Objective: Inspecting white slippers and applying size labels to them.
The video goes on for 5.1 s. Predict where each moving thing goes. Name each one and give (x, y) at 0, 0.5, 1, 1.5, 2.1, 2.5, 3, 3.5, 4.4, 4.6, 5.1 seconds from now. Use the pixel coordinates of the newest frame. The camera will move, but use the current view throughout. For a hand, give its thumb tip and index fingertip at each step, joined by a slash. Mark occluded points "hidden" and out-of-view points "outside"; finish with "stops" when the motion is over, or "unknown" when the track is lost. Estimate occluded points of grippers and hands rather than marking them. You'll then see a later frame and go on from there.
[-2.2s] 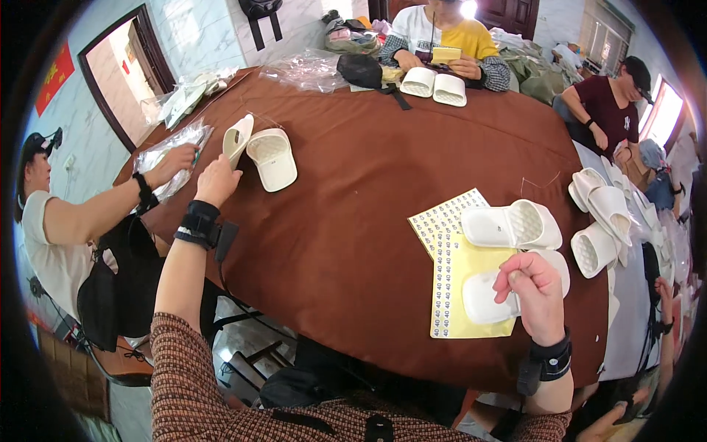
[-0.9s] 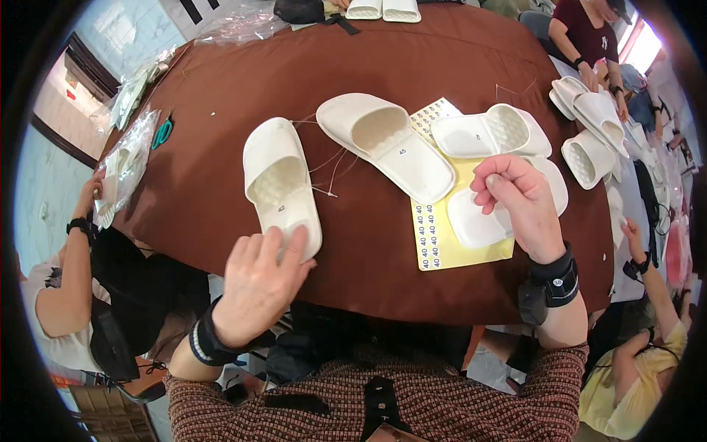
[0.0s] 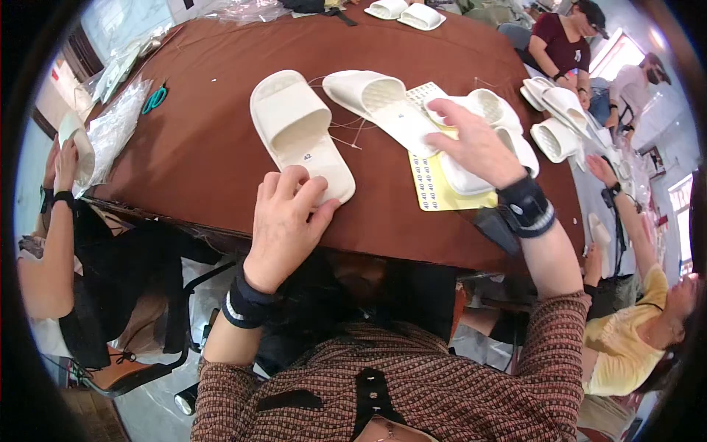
white slide slipper: (300, 137) (301, 138) (301, 135) (288, 141) (291, 148) (291, 147) (292, 145) (292, 146) (284, 148) (287, 147) (295, 150)
white slide slipper: (382, 108) (378, 101) (380, 102) (363, 139) (362, 150) stops
left hand: (324, 204)/(320, 189) (319, 203)/(316, 194) (315, 201)/(313, 192) (305, 195)/(302, 193) (301, 202)/(299, 199) (288, 176)/(286, 170) (288, 170)/(289, 154) (289, 160)/(287, 157) (278, 159)/(272, 160) (282, 157)/(277, 157) (293, 157)/(286, 153)
right hand: (431, 136)/(434, 108) (396, 148)/(401, 101) (396, 144)/(401, 101) (353, 192)/(355, 154) (359, 173)/(355, 167) (374, 165)/(366, 156) (373, 163)/(365, 156) (365, 165)/(359, 161) (357, 165)/(352, 160) (362, 164)/(355, 159) (377, 165)/(368, 157)

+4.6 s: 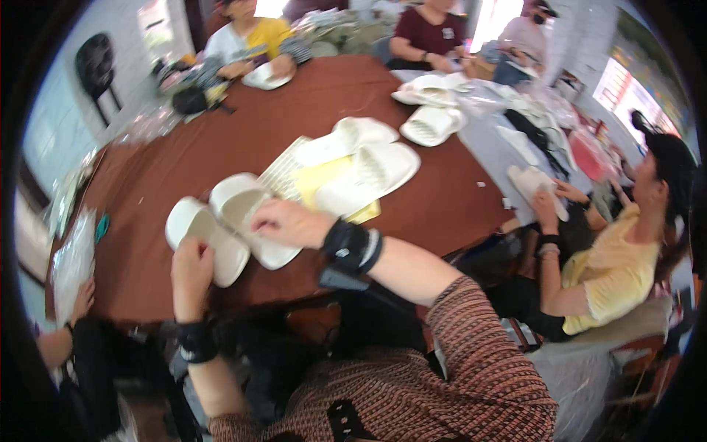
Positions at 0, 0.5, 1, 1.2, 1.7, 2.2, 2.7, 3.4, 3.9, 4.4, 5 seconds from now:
left hand: (204, 249)/(201, 250) (210, 246)/(206, 245) (208, 250)/(209, 245) (209, 255)/(210, 250) (213, 255)/(212, 253) (210, 251)/(209, 252) (209, 252)/(207, 253) (214, 254)/(210, 254) (214, 262)/(213, 261) (228, 280)/(221, 268) (232, 282)/(218, 267)
right hand: (260, 232)/(254, 230) (270, 228)/(262, 224) (271, 227)/(263, 224) (272, 226)/(264, 224) (271, 227)/(265, 224) (276, 200)/(265, 196) (276, 200)/(265, 198) (272, 202)/(265, 200) (267, 209)/(260, 205) stops

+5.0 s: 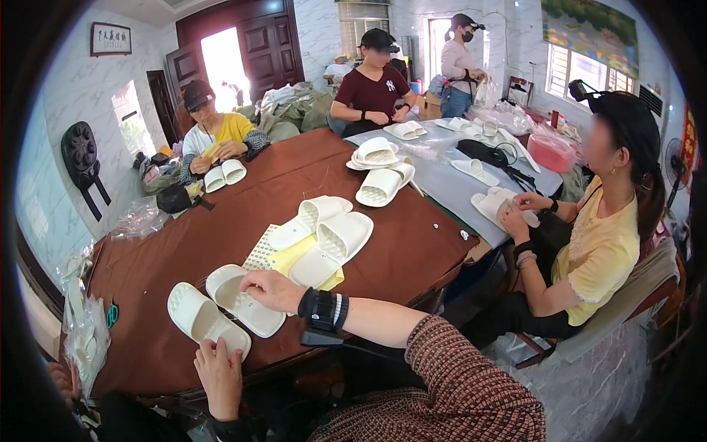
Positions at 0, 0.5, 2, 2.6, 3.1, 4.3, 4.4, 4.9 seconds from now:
white slide slipper: (207, 320) (206, 323) (212, 323) (211, 315) (294, 211) (389, 180) (396, 170) (407, 177)
white slide slipper: (243, 299) (243, 299) (239, 303) (230, 278) (327, 252) (428, 170) (435, 173) (438, 192)
left hand: (235, 354)/(222, 344) (235, 357)/(222, 347) (193, 341)/(188, 333) (189, 339)/(187, 335) (190, 342)/(189, 338) (197, 344)/(193, 340) (197, 344)/(194, 340) unknown
right hand: (249, 290)/(245, 288) (248, 292)/(242, 291) (235, 306)/(224, 300) (214, 301)/(223, 299) (309, 196)/(311, 199) (404, 175)/(407, 178) (410, 175)/(412, 175) (402, 187)/(404, 185)

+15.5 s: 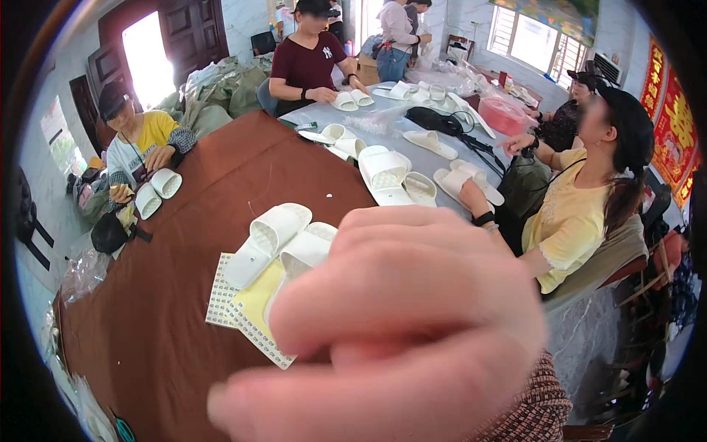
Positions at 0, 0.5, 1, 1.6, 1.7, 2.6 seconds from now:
white slide slipper: hidden hidden hidden (116, 366) (116, 366) (132, 317)
white slide slipper: hidden hidden hidden (146, 334) (146, 334) (158, 322)
right hand: (307, 344)/(205, 353) (330, 373)/(269, 339) (313, 255)/(276, 212) (242, 291)/(235, 294) (241, 308)/(240, 311) (243, 332)/(245, 327)

